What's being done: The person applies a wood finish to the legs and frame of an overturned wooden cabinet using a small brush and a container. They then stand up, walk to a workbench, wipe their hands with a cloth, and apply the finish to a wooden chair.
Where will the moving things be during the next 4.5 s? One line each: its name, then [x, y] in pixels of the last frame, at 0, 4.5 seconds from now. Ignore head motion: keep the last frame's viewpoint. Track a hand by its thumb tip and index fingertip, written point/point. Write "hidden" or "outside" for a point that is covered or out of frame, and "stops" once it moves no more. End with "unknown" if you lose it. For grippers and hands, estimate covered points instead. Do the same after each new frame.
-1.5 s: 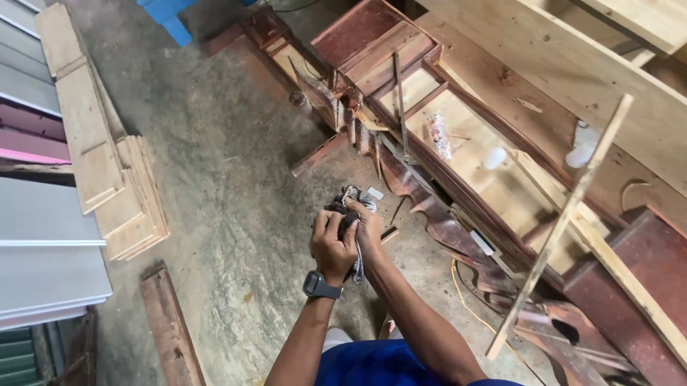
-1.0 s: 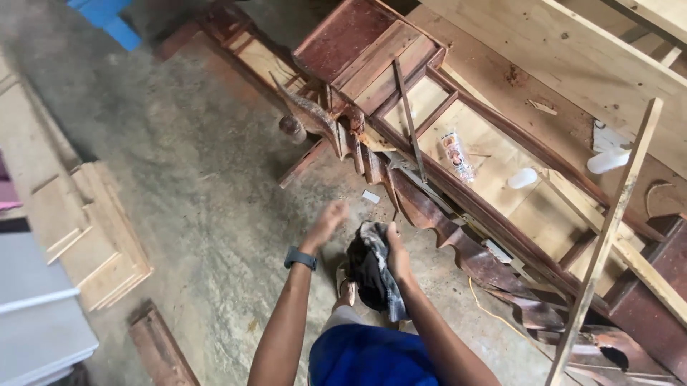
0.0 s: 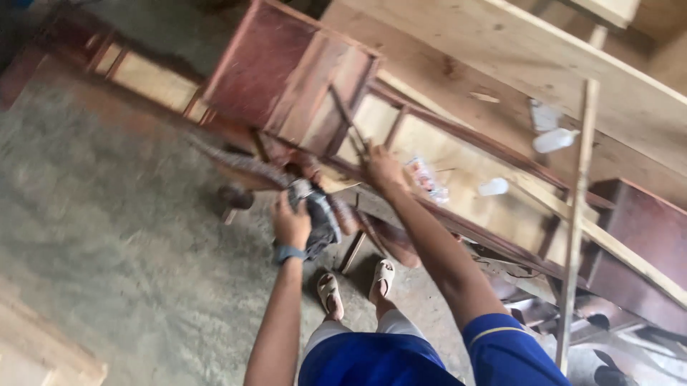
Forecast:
dark patterned cloth rag: [313, 218] [602, 273]
long thin dark flat stick: [354, 131] [365, 151]
left hand: [302, 203]/[287, 192] outside
right hand: [360, 168]/[367, 138] outside

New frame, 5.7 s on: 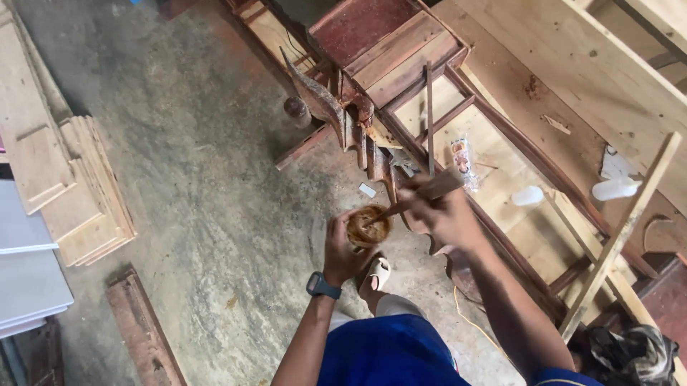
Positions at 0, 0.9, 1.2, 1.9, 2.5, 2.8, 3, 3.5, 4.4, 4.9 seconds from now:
small round container of brown wood finish: [368, 226] [279, 230] [282, 240] [282, 242] [280, 247] [276, 245] [270, 238] [262, 226] [263, 249] [248, 207]
small wooden-handled brush: [410, 200] [367, 101] [358, 106] [361, 98] [385, 73] [398, 118] [388, 133] [384, 134] [373, 71] [370, 111]
left hand: [377, 239]/[354, 212] [301, 239]/[266, 230] [305, 246]/[270, 237] [305, 248]/[272, 243] [303, 253]/[270, 250] [299, 250]/[266, 247] [292, 243]/[259, 237] [282, 234]/[251, 225] [285, 254]/[253, 251] [268, 215]/[238, 207]
right hand: [403, 191]/[403, 202] [366, 109]/[372, 118] [362, 106]/[367, 114] [363, 100]/[370, 114] [379, 66]/[383, 72] [404, 112]/[400, 116] [400, 130]/[399, 131] [395, 135]/[394, 134] [385, 63]/[375, 72] [379, 110]/[371, 114]

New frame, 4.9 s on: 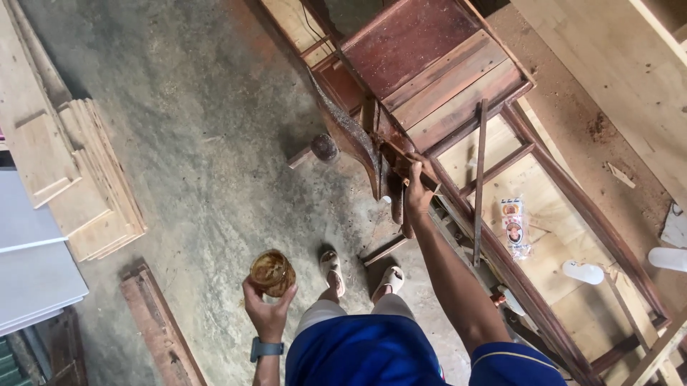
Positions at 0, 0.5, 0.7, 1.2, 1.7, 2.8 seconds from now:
small round container of brown wood finish: [272, 273] [291, 314] [297, 332] [291, 352] [299, 348] [312, 340]
small wooden-handled brush: [410, 164] [413, 138] [416, 116] [382, 138] [384, 129] [387, 133]
left hand: [294, 285]/[261, 272] [315, 319]/[280, 313] [323, 339]/[286, 334] [319, 352]/[283, 357] [325, 348]/[286, 351] [338, 344]/[301, 344]
right hand: [421, 165]/[411, 167] [424, 138]/[426, 137] [426, 113]/[427, 112] [389, 138]/[390, 146] [384, 138]/[383, 141] [397, 132]/[390, 139]

